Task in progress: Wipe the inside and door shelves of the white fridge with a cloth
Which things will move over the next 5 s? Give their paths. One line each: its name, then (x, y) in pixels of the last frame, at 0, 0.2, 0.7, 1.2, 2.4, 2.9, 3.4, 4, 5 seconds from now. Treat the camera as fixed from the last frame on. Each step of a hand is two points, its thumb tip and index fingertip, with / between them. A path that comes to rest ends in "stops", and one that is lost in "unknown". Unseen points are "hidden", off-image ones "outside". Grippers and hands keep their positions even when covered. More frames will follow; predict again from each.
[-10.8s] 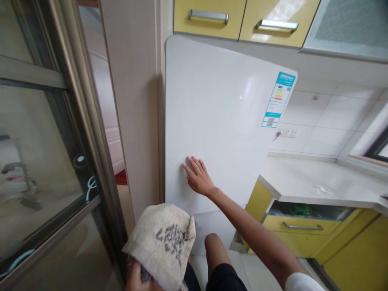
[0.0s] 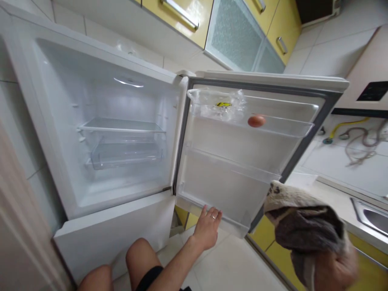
white fridge door: (236, 154) (237, 150) (241, 149) (246, 148) (243, 146) (242, 148) (241, 149) (235, 141) (235, 141)
beige and gray patterned cloth: hidden (273, 215) (231, 186) (185, 171) (175, 177) (174, 199) (185, 218) (246, 241) (210, 249)
left hand: (220, 233)/(221, 212) (220, 235)/(222, 211) (217, 241)/(222, 214) (217, 241)/(222, 218) (222, 231)/(227, 214) (226, 231)/(226, 212) outside/(219, 283) (196, 208)/(200, 199) (199, 210)/(201, 200)

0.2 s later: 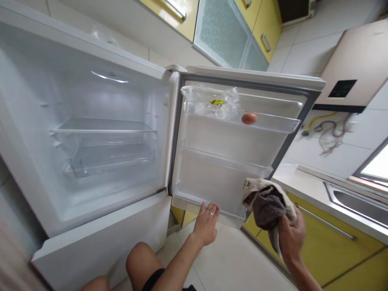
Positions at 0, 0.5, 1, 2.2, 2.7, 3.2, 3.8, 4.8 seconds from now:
white fridge door: (230, 147) (235, 146) (240, 145) (237, 143) (235, 144) (234, 145) (228, 138) (228, 138)
beige and gray patterned cloth: (267, 206) (227, 183) (180, 171) (171, 178) (171, 201) (183, 218) (243, 233) (210, 245)
left hand: (219, 230)/(220, 208) (217, 237)/(220, 210) (217, 237)/(220, 214) (220, 227)/(224, 209) (224, 226)/(223, 208) outside/(220, 275) (194, 208)/(197, 198) (196, 209)/(198, 198)
right hand: (279, 210)/(283, 202) (234, 186)/(238, 175) (183, 174)/(183, 163) (166, 174)/(164, 173) (158, 215)/(160, 215) (179, 228)/(181, 227) (257, 235)/(251, 229) unknown

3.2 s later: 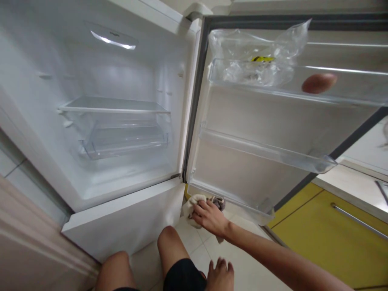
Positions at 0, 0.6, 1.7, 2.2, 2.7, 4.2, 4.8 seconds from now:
white fridge door: (267, 129) (260, 119) (259, 120) (266, 124) (271, 124) (269, 124) (268, 125)
beige and gray patterned cloth: (199, 208) (269, 232) (229, 239) (211, 242) (290, 205) (239, 204) (235, 187)
left hand: outside/(237, 266) (212, 199)/(215, 188) (214, 200)/(215, 188) (214, 204)/(216, 188) (205, 199)/(213, 191) (201, 206)/(211, 195) (203, 206)/(212, 200)
right hand: (195, 217)/(196, 216) (289, 238)/(280, 230) unknown

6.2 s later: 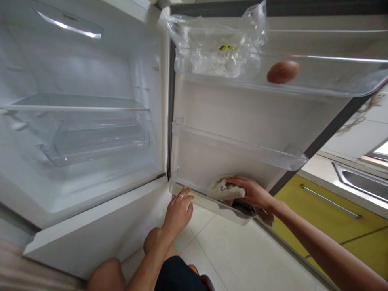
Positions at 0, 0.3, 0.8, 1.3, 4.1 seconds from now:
white fridge door: (246, 117) (243, 116) (240, 116) (235, 114) (232, 130)
beige and gray patterned cloth: (233, 196) (267, 188) (303, 206) (292, 196) hidden
left hand: (189, 203)/(195, 199) (191, 204)/(196, 199) (192, 203)/(196, 199) (193, 202)/(196, 197) (197, 207)/(198, 200)
right hand: (235, 193)/(225, 184) (278, 186)/(282, 172) (327, 212)/(350, 207) (310, 202)/(338, 194) unknown

